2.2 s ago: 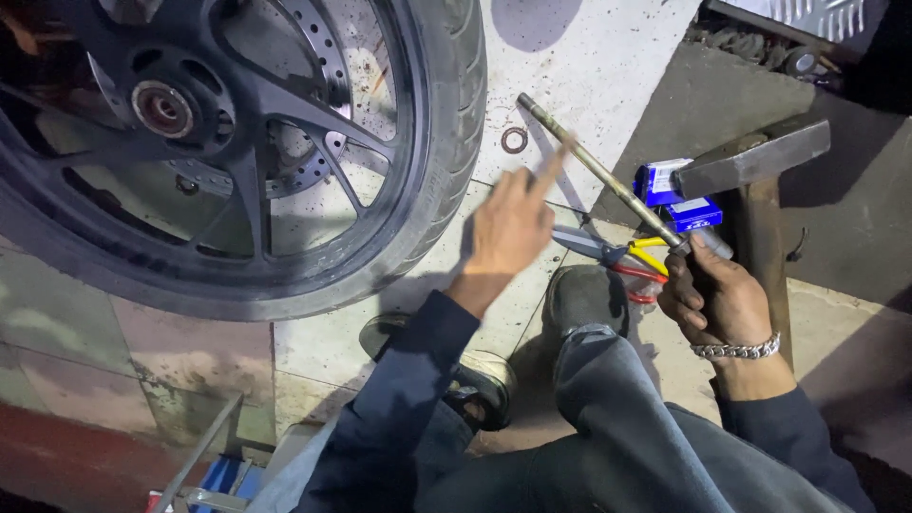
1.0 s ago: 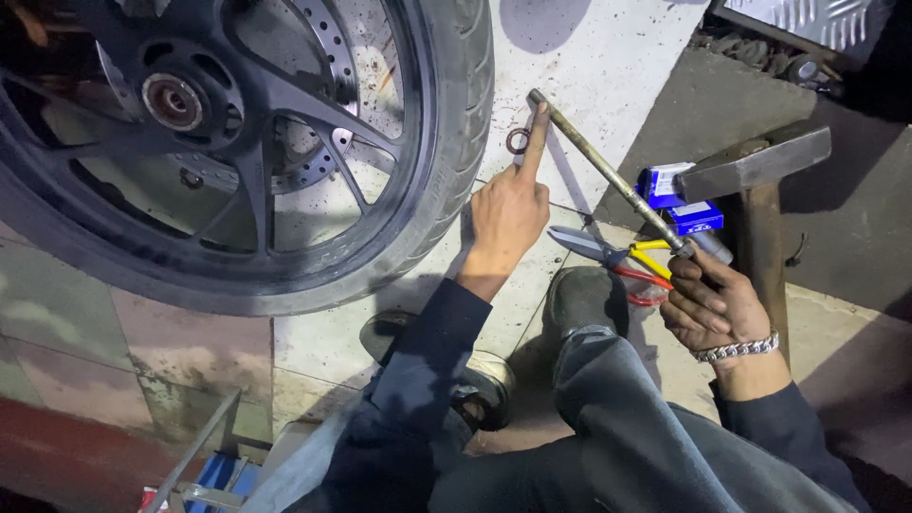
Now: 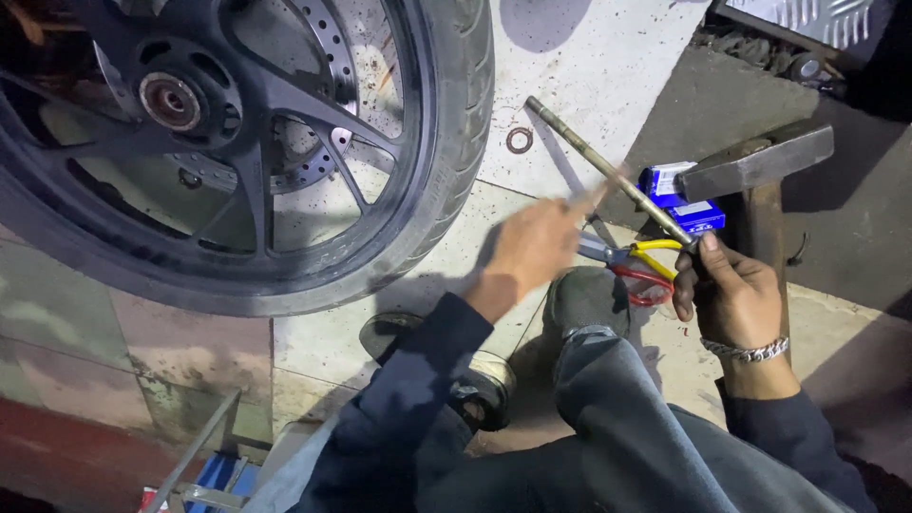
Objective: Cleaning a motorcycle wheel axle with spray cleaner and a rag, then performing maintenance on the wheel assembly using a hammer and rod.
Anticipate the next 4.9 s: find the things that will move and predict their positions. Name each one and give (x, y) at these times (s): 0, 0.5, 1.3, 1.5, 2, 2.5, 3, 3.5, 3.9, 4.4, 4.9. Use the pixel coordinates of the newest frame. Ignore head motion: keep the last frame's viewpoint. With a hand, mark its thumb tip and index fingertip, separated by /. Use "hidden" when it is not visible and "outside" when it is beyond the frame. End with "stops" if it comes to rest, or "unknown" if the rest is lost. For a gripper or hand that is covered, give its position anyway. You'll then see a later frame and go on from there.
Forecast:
left hand: (562, 224)/(618, 161) (603, 240)/(630, 174) (616, 283)/(673, 236) (588, 234)/(619, 190) (545, 193)/(575, 133) (546, 211)/(565, 148) (619, 305)/(673, 243) (602, 281)/(651, 243) (537, 186)/(543, 111) (577, 221)/(598, 158) (612, 266)/(646, 214)
right hand: (704, 235)/(679, 271) (710, 232)/(691, 267) (691, 239)/(692, 273) (697, 235)/(686, 266) (681, 247)/(669, 265) (670, 261)/(698, 245) (675, 262)/(695, 244) (682, 248)/(694, 251) (684, 245)/(690, 264) (684, 241)/(684, 263) (681, 240)/(678, 263)

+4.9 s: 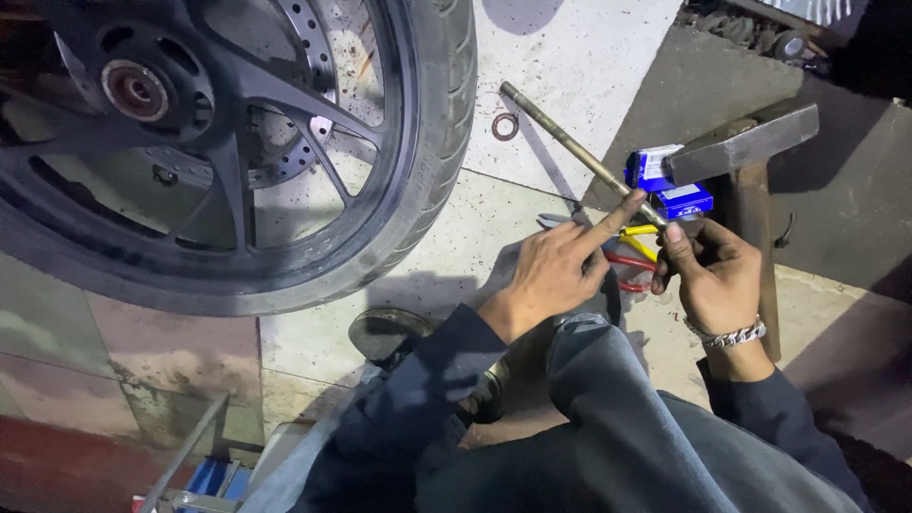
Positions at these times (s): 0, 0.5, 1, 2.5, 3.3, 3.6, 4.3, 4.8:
left hand: (600, 254)/(632, 199) (602, 255)/(650, 228) (585, 238)/(639, 231) (576, 236)/(631, 203) (561, 223)/(619, 171) (520, 166)/(530, 88) (617, 276)/(667, 210) (593, 244)/(633, 203)
right hand: (667, 225)/(665, 248) (669, 218)/(659, 253) (679, 213)/(653, 255) (677, 214)/(654, 256) (676, 224)/(684, 257) (683, 210)/(670, 246) (673, 229)/(684, 219) (691, 216)/(685, 235)

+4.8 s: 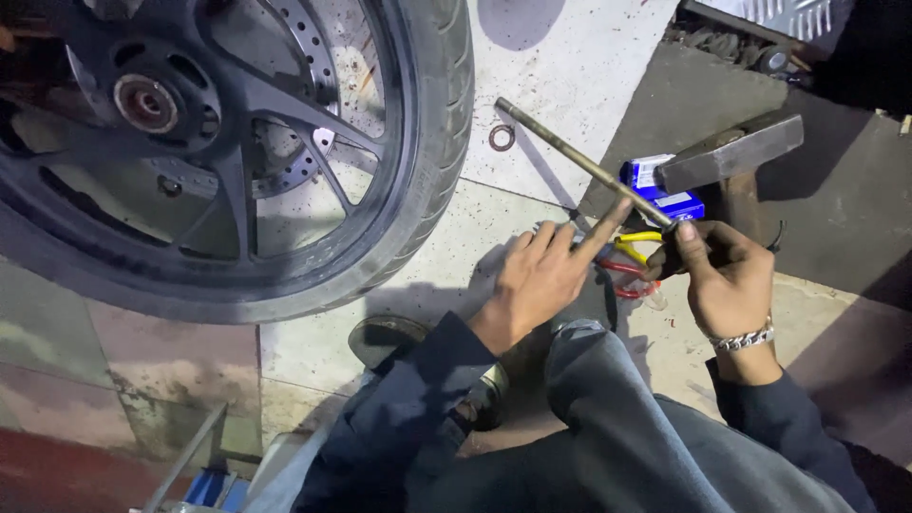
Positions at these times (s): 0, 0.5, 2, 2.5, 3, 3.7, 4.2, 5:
metal wheel axle: (587, 164) (583, 162) (651, 135) (604, 10) (614, 11) (634, 13) (634, 13) hidden
left hand: (588, 252)/(625, 211) (550, 247)/(593, 194) (552, 219)/(581, 180) (543, 221)/(573, 184) (548, 219)/(580, 184) (606, 153)/(652, 90) unknown
right hand: (682, 224)/(676, 242) (676, 218)/(653, 254) (734, 194)/(740, 187) outside unknown

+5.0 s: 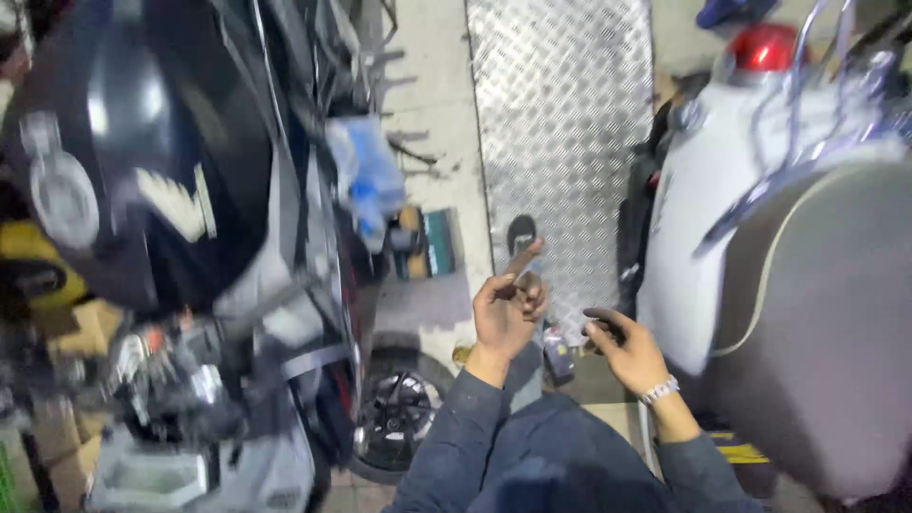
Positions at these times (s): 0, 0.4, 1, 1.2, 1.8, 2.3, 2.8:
left hand: (507, 281)/(535, 247) outside outside outside outside outside outside
right hand: (579, 329)/(585, 318) outside/(637, 9) outside outside outside outside outside

